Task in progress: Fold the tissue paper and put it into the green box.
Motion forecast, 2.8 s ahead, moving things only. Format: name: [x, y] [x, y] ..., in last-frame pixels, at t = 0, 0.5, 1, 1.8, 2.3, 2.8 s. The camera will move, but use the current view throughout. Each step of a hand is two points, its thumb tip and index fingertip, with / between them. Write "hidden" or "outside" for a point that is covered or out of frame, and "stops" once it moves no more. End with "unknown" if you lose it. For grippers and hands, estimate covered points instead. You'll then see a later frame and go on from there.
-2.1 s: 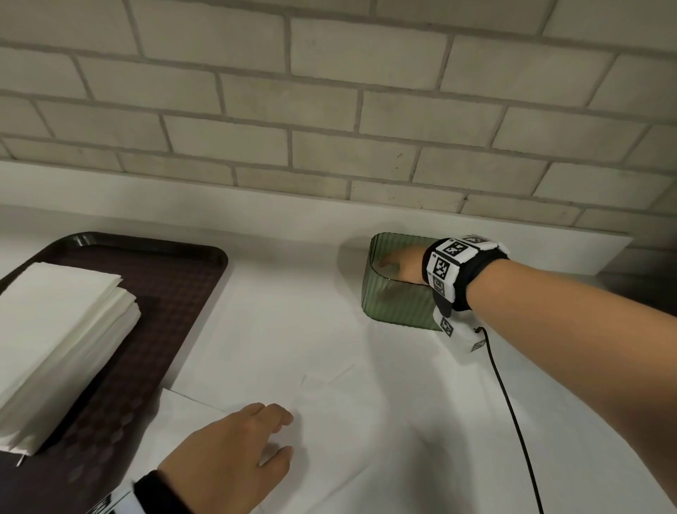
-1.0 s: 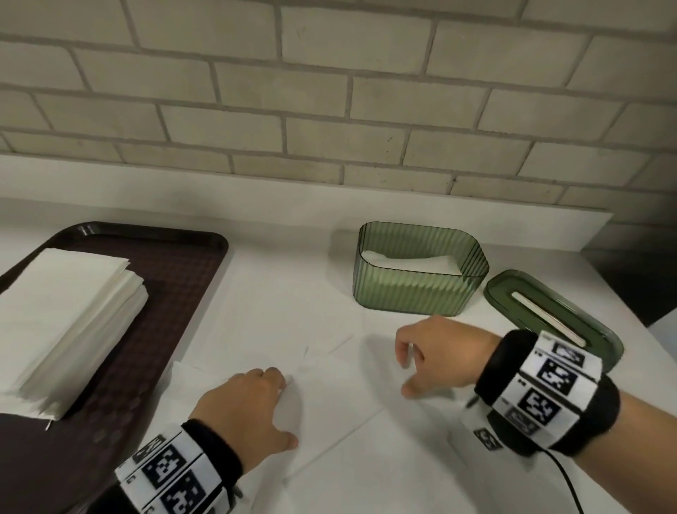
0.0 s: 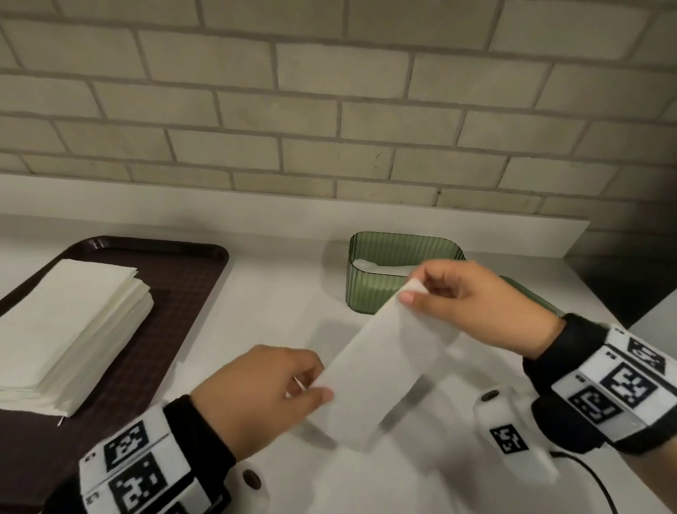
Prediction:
folded white tissue: [379, 366] [392, 257] [407, 252] [413, 270] [404, 266] [404, 266]
folded white tissue: hidden hidden hidden [383, 376] [383, 376] [419, 367]
left hand: [342, 390]/[323, 393] [343, 211]/[338, 214] [362, 232]/[355, 229] [379, 248]/[368, 246] [363, 229]/[356, 231] [369, 289]/[339, 290]
right hand: [398, 297]/[406, 305] [443, 249]/[445, 253] [404, 411]/[414, 380] [373, 401]/[379, 386] [393, 368]/[411, 359] [417, 317]/[408, 315]

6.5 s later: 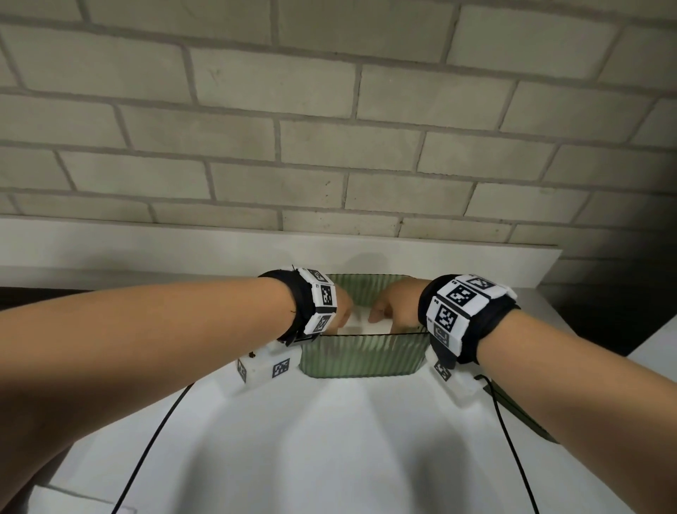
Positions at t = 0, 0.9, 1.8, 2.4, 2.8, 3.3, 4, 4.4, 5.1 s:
folded white tissue: [365, 324] [351, 325] [351, 325] [351, 325] [351, 325] [351, 325] [351, 325] [351, 325] hidden
folded white tissue: hidden hidden hidden hidden hidden outside outside outside [361, 311]
left hand: [322, 325]/[333, 327] [254, 364]/[253, 332] outside outside outside outside/[153, 512] outside outside [314, 280]/[292, 271]
right hand: [393, 331]/[370, 317] [439, 427]/[411, 376] outside outside outside outside outside outside [418, 288]/[431, 289]

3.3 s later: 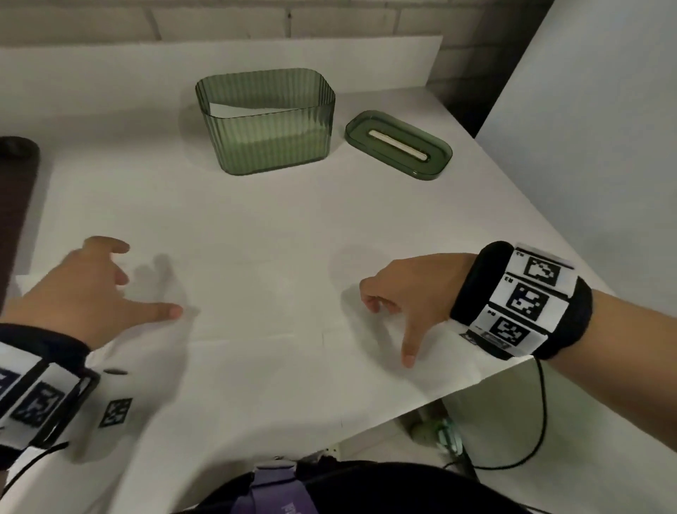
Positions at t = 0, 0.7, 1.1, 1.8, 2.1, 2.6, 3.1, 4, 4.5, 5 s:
folded white tissue: [386, 366] [386, 366] [302, 277] [247, 56] [259, 88] [260, 103] [260, 103] hidden hidden hidden
folded white tissue: [249, 302] hidden hidden hidden hidden hidden hidden [259, 79] [263, 98] [258, 107]
left hand: [203, 316]/[131, 257] [275, 279]/[245, 249] [274, 257]/[258, 268] [200, 49]/[174, 38] [216, 67]/[222, 62] [217, 88]/[214, 86] [199, 285]/[196, 249] [214, 60]/[199, 46] [222, 58]/[224, 50] [87, 245]/[101, 209]
right hand: [400, 366]/[375, 311] [375, 331]/[355, 300] [315, 263]/[304, 242] [300, 44]/[308, 36] [297, 68]/[297, 63] [299, 73]/[294, 75] [285, 190]/[284, 191] [291, 79]/[304, 57] [293, 89]/[298, 64] [301, 82]/[308, 91]

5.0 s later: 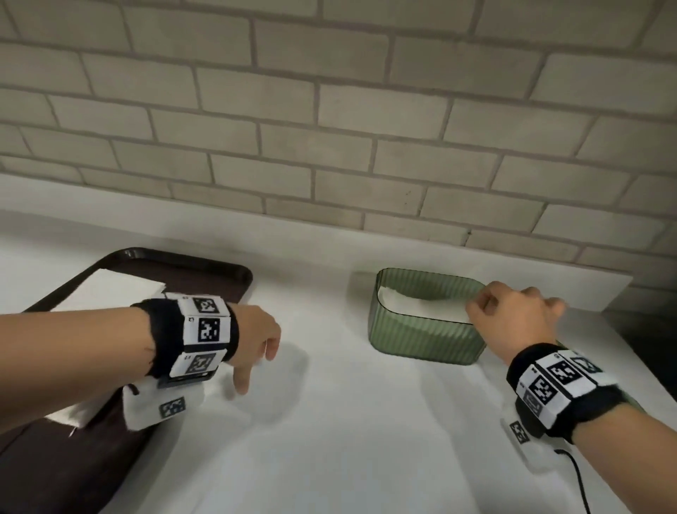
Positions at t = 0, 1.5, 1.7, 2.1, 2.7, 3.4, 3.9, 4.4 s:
folded white tissue: hidden [445, 280] [413, 298] [412, 277] [417, 310] [417, 315] [421, 315] [411, 316]
left hand: [250, 391]/[271, 355] [416, 250]/[402, 252] [386, 269]/[367, 257] [381, 264]/[376, 248] [374, 298]/[378, 282] [376, 311]/[381, 306] [384, 313]/[393, 305] [375, 309]/[377, 303]
right hand: [474, 303]/[479, 311] [482, 341]/[479, 334] [472, 341]/[463, 332] [459, 322]/[462, 301] [479, 337]/[467, 342] [431, 304]/[426, 300] [440, 304]/[440, 300] [434, 328]/[427, 307]

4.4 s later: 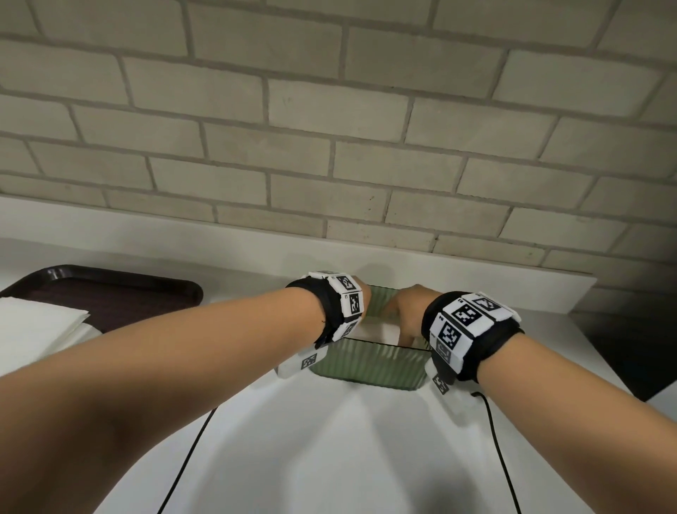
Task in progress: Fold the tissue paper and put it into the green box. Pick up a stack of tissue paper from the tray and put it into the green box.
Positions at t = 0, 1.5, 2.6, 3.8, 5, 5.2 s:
folded white tissue: [377, 333] [362, 332] [362, 332] hidden hidden hidden
stack of white tissues: [37, 331] [37, 331] [69, 357] [42, 338] [50, 347] [78, 317]
left hand: [339, 326]/[341, 318] [4, 421]/[27, 395] outside outside outside outside
right hand: [402, 345]/[394, 320] [156, 382]/[151, 391] [7, 335]/[61, 312] outside [20, 323]/[20, 320] [44, 298]/[27, 293]

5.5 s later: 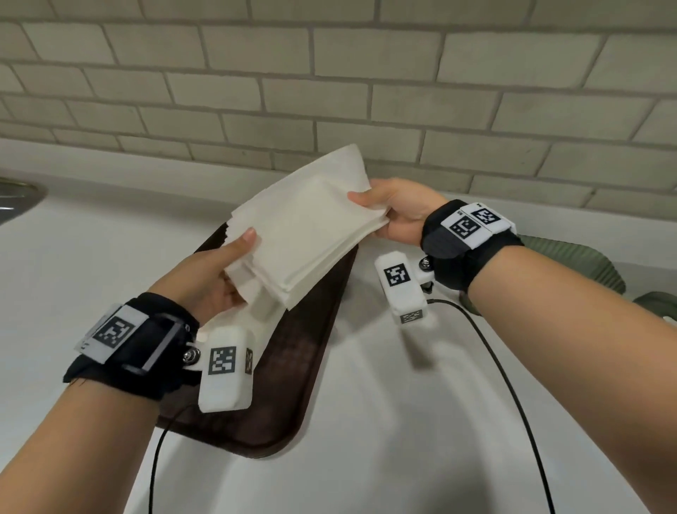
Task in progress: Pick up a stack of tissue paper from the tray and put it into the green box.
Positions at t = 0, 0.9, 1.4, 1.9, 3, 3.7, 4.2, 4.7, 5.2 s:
stack of white tissues: [307, 223] [257, 241] [235, 231] [247, 149] [305, 163] [434, 168] [608, 204] [615, 280] [602, 268]
loose white tissue: hidden hidden [252, 291] [250, 297] [229, 278] [248, 303] stops
left hand: [265, 235]/[269, 244] [216, 255]/[229, 252] [243, 334]/[204, 273] [225, 302]/[194, 296] [211, 285]/[198, 307] [285, 243]/[251, 269] [466, 206]/[523, 229] [551, 261]/[518, 242] [520, 238]/[514, 236]
right hand: [347, 199]/[337, 192] [299, 222]/[299, 222] [283, 213]/[279, 212] [303, 134]/[299, 132] [358, 143]/[357, 139] [477, 152]/[467, 151] [623, 184]/[601, 185] [621, 256]/[601, 264] [612, 277]/[587, 263]

